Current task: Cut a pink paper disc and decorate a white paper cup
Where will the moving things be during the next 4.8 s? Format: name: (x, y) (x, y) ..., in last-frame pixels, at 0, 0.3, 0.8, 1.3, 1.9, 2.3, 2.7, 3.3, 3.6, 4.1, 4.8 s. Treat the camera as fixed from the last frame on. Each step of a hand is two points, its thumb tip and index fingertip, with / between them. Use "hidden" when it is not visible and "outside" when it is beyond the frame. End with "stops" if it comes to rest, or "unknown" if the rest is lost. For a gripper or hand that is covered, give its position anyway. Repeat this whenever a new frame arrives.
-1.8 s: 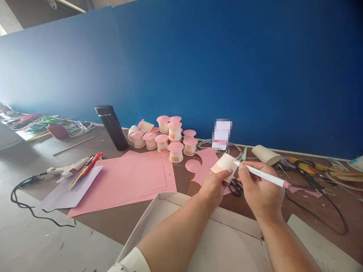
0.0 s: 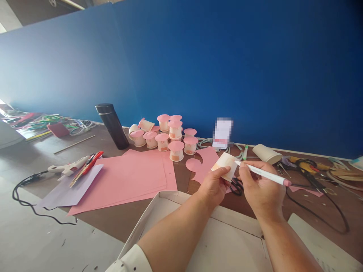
white paper cup: (225, 166) (225, 166) (225, 167) (226, 166) (225, 166) (225, 166) (225, 166) (225, 166) (225, 165) (230, 167) (236, 170)
white marker with pink end: (264, 174) (264, 173) (263, 173) (260, 173) (258, 174) (258, 174) (258, 174) (256, 174) (272, 178) (276, 174) (273, 177)
left hand: (231, 166)/(228, 163) (230, 166)/(229, 162) (229, 166)/(230, 163) (228, 166)/(229, 163) (228, 166)/(228, 162) (227, 166)/(227, 162) (227, 166)/(227, 162) (227, 165)/(226, 162) (228, 165)/(227, 161) (231, 168)/(233, 163) (237, 172)/(237, 166)
right hand: (242, 163)/(244, 164) (242, 164)/(244, 164) (242, 164)/(244, 165) (241, 164)/(243, 165) (239, 165)/(241, 166) (239, 166)/(240, 166) (238, 167)/(240, 167) (237, 167)/(239, 167) (247, 164)/(248, 163) (262, 157)/(259, 154) (265, 159)/(258, 159)

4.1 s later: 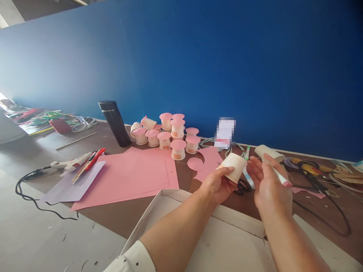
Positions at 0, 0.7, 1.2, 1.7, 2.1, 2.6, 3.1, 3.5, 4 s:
white marker with pink end: (279, 175) (276, 177) (268, 176) (266, 176) (265, 175) (263, 175) stops
right hand: (265, 158)/(263, 155) (268, 160)/(261, 159) (247, 164)/(248, 164) (245, 165)/(247, 166) (243, 165)/(246, 166) stops

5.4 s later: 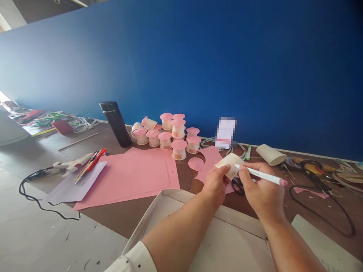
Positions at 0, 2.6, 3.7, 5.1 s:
white paper cup: (230, 165) (214, 150) (228, 170) (218, 167)
white marker with pink end: (261, 175) (286, 176) (268, 179) (285, 172)
left hand: (230, 165)/(229, 163) (209, 158)/(208, 155) (220, 174)/(216, 166) (202, 159)/(200, 151)
right hand: (242, 166)/(245, 167) (276, 169)/(277, 164) (258, 175)/(267, 175) (266, 162)/(277, 158)

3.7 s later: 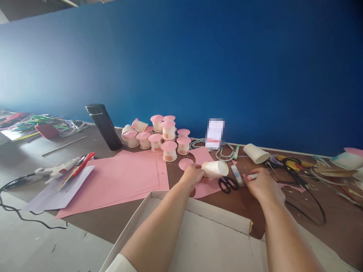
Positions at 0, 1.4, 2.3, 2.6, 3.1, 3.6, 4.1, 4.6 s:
white paper cup: (214, 169) (205, 167) (205, 157) (222, 163) (223, 169) (214, 159) (211, 162) (213, 163)
white marker with pink end: (252, 177) (264, 169) (206, 158) (248, 157) (260, 168) (236, 175) (241, 175) (248, 177)
left hand: (208, 174)/(205, 166) (190, 159)/(189, 152) (201, 168)/(196, 163) (200, 157)/(203, 163) (215, 162)/(221, 162) (219, 164)/(216, 157) (213, 161)/(212, 157) (214, 162)/(214, 159)
right hand: (243, 173)/(252, 173) (248, 160)/(258, 157) (204, 154)/(205, 149) (232, 143)/(237, 143) (243, 155)/(247, 154) (226, 169)/(230, 167) unknown

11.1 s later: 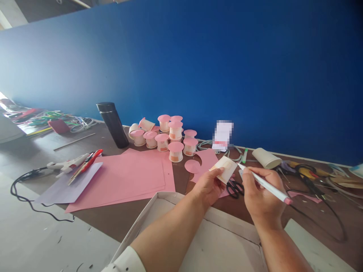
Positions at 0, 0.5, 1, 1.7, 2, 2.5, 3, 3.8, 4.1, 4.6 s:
white marker with pink end: (265, 184) (254, 183) (253, 182) (263, 184) (259, 183) (257, 182) stops
left hand: (225, 168)/(225, 165) (225, 168)/(224, 166) (226, 168)/(225, 166) (226, 169)/(226, 165) (230, 169)/(229, 167) (233, 170)/(230, 168) (232, 169)/(229, 167) (228, 168)/(226, 165) (225, 167)/(225, 164) (223, 167)/(223, 164)
right hand: (247, 169)/(249, 169) (237, 172)/(239, 172) (236, 172)/(239, 173) (245, 170)/(248, 170) (241, 171)/(244, 170) stops

